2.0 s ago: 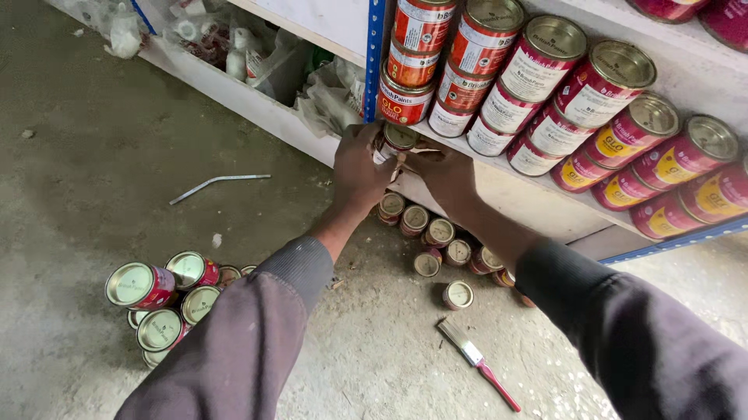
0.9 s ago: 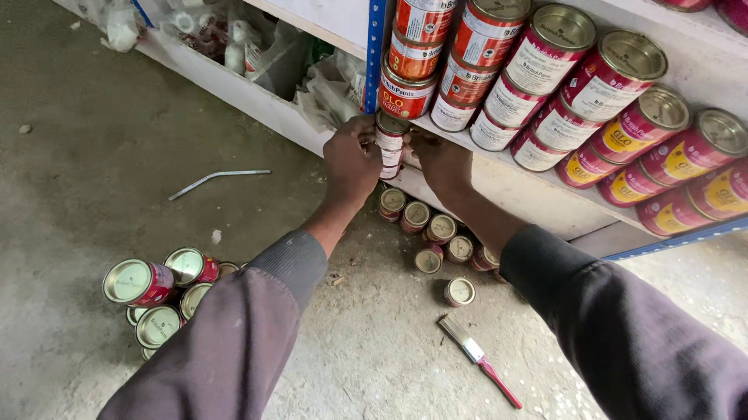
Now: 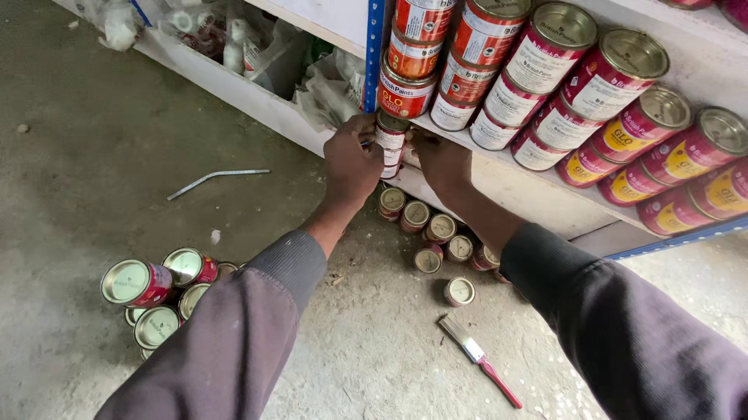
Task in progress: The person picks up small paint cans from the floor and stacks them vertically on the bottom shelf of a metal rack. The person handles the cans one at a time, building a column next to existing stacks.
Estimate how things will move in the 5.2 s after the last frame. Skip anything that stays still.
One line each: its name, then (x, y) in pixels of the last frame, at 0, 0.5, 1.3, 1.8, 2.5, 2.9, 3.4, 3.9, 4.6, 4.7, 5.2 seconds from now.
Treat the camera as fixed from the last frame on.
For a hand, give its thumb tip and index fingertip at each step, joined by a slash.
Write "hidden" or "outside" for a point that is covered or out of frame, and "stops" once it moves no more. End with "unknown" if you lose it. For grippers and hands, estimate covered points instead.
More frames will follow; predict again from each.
small red paint can with white label: (136, 283) (136, 283) (136, 283) (136, 283) (144, 278) (162, 253) (257, 177) (327, 157) (407, 176) (418, 175) (414, 165)
left hand: (377, 141)/(375, 116) (376, 140)/(374, 117) (376, 142)/(375, 121) (357, 165)/(351, 154) (172, 265)/(163, 252) (174, 255)/(165, 219) (249, 196)/(263, 150) (324, 166)/(316, 143) (404, 185)/(394, 167) (405, 189)/(399, 173) (401, 192)/(400, 163)
right hand: (410, 132)/(414, 126) (414, 131)/(416, 128) (415, 136)/(414, 133) (358, 178)/(353, 167) (187, 272)/(176, 236) (185, 272)/(178, 228) (232, 213)/(262, 165) (295, 177)/(330, 147) (392, 195)/(407, 173) (401, 195)/(423, 172) (404, 176)/(429, 156)

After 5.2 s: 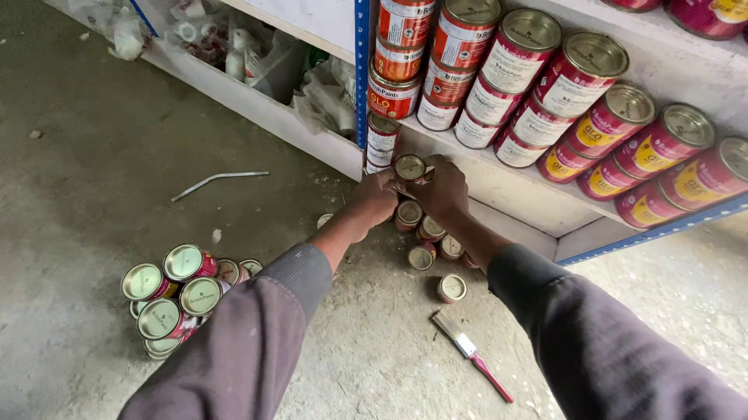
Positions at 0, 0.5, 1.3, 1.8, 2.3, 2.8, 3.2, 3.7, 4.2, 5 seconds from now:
small red paint can with white label: (409, 170) (407, 171) (408, 171) (407, 171) (408, 172) (408, 172) (407, 172) (406, 172) (402, 183) (402, 183)
left hand: (397, 197)/(396, 168) (395, 203)/(398, 170) (393, 202)/(399, 167) (394, 201)/(400, 165) (396, 200)/(401, 170) (396, 203)/(403, 168) (396, 204)/(402, 167) (389, 202)/(393, 167) (314, 189)/(321, 176) (196, 282)/(199, 248)
right hand: (400, 181)/(425, 161) (411, 179)/(426, 164) (425, 181)/(427, 161) (423, 178)/(428, 161) (428, 179)/(423, 158) (422, 179)/(424, 160) (416, 180)/(425, 160) (424, 179)/(425, 161) (315, 192)/(309, 174) (218, 276)/(221, 252)

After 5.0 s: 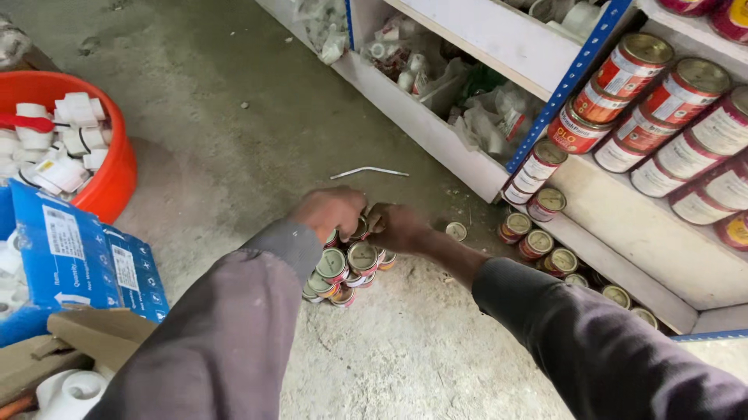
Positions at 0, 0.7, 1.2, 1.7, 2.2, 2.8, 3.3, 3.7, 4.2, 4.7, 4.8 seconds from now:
small red paint can with white label: (354, 226) (410, 191) (467, 193) (557, 202) (557, 190) (553, 188) (555, 189) (554, 189) (556, 194) stops
left hand: (352, 239)/(354, 215) (429, 182)/(402, 174) (461, 187)/(458, 179) (521, 206)/(521, 198) (537, 204)/(542, 182) (542, 203)/(545, 179) (545, 202)/(549, 178) (543, 201)/(546, 178) (548, 211)/(548, 188) (492, 198)/(499, 171) (461, 183)/(471, 175)
right hand: (366, 240)/(368, 223) (405, 204)/(419, 172) (463, 209)/(468, 184) (535, 212)/(557, 193) (559, 198)/(565, 188) (562, 198)/(555, 191) (565, 198)/(559, 189) (563, 196)/(558, 190) (585, 203)/(579, 197) (499, 197)/(494, 178) (472, 187)/(467, 164)

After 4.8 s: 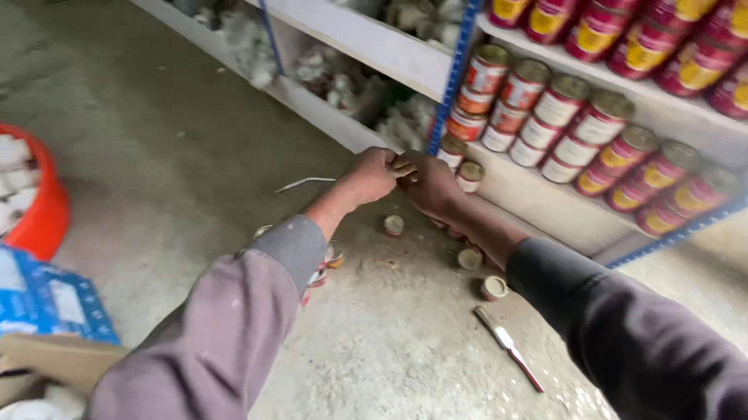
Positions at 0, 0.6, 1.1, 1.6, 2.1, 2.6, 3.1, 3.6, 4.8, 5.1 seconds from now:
small red paint can with white label: (307, 249) (303, 249) (360, 191) (415, 120) (433, 133) (449, 181) (481, 174) (480, 167) stops
left hand: (390, 173)/(399, 167) (294, 242)/(287, 229) (344, 185)/(356, 173) (410, 103)/(410, 112) (429, 128)/(429, 118) (463, 190)/(453, 174) (474, 196)/(472, 169) (478, 194)/(472, 157) (483, 195)/(476, 159) (484, 195)/(477, 159)
right hand: (400, 176)/(394, 158) (312, 264)/(302, 240) (358, 175)/(365, 162) (435, 107)/(430, 108) (444, 126)/(442, 120) (459, 187)/(456, 176) (491, 185)/(490, 178) (493, 188)/(486, 172) (497, 196)/(482, 167) (497, 195)/(483, 166)

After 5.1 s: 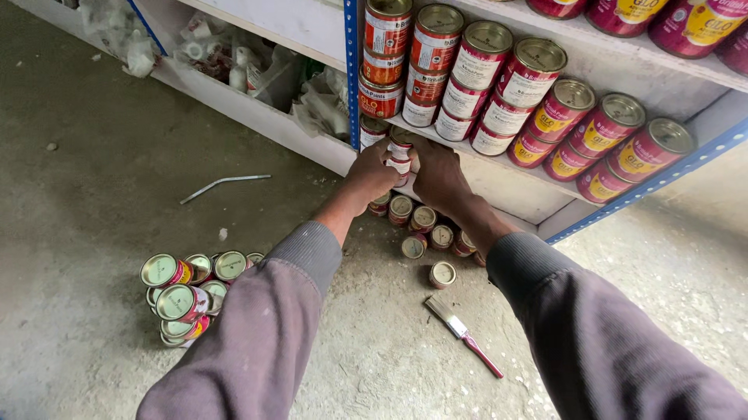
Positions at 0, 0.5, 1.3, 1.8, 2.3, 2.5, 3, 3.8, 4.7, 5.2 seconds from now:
left hand: (405, 177)/(394, 135) (404, 175)/(394, 135) (405, 174)/(396, 140) (406, 173)/(395, 139) (404, 181)/(402, 148) (404, 187)/(397, 155) (401, 186)/(397, 151) (407, 191)/(407, 159) (331, 186)/(330, 165) (193, 253)/(195, 238)
right hand: (424, 173)/(404, 141) (420, 172)/(397, 137) (426, 169)/(404, 142) (423, 166)/(401, 141) (430, 173)/(414, 143) (429, 174)/(422, 141) (422, 178)/(418, 151) (416, 180)/(413, 151) (331, 183)/(321, 174) (214, 251)/(202, 236)

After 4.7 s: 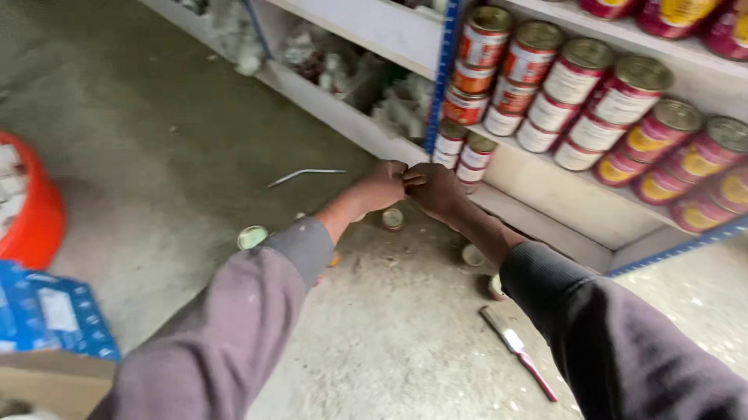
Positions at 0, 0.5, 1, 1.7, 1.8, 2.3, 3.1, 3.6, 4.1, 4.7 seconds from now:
small red paint can with torn label: (252, 239) (252, 239) (274, 239) (390, 162) (399, 165) (433, 169) (502, 195) (503, 191) (500, 193) (495, 190)
left hand: (407, 185)/(407, 166) (284, 228)/(284, 217) (269, 220)/(262, 225) (381, 166)/(382, 159) (390, 167)/(390, 156) (428, 171)/(422, 161) (484, 212)/(486, 187) (494, 223)/(496, 193) (490, 219)/(489, 187) (478, 215)/(479, 191)
right hand: (407, 182)/(399, 173) (302, 229)/(292, 215) (278, 244)/(278, 230) (393, 155)/(395, 154) (405, 153)/(404, 152) (426, 178)/(436, 157) (509, 198)/(512, 200) (503, 196)/(510, 190) (511, 202)/(499, 194) (501, 204)/(491, 187)

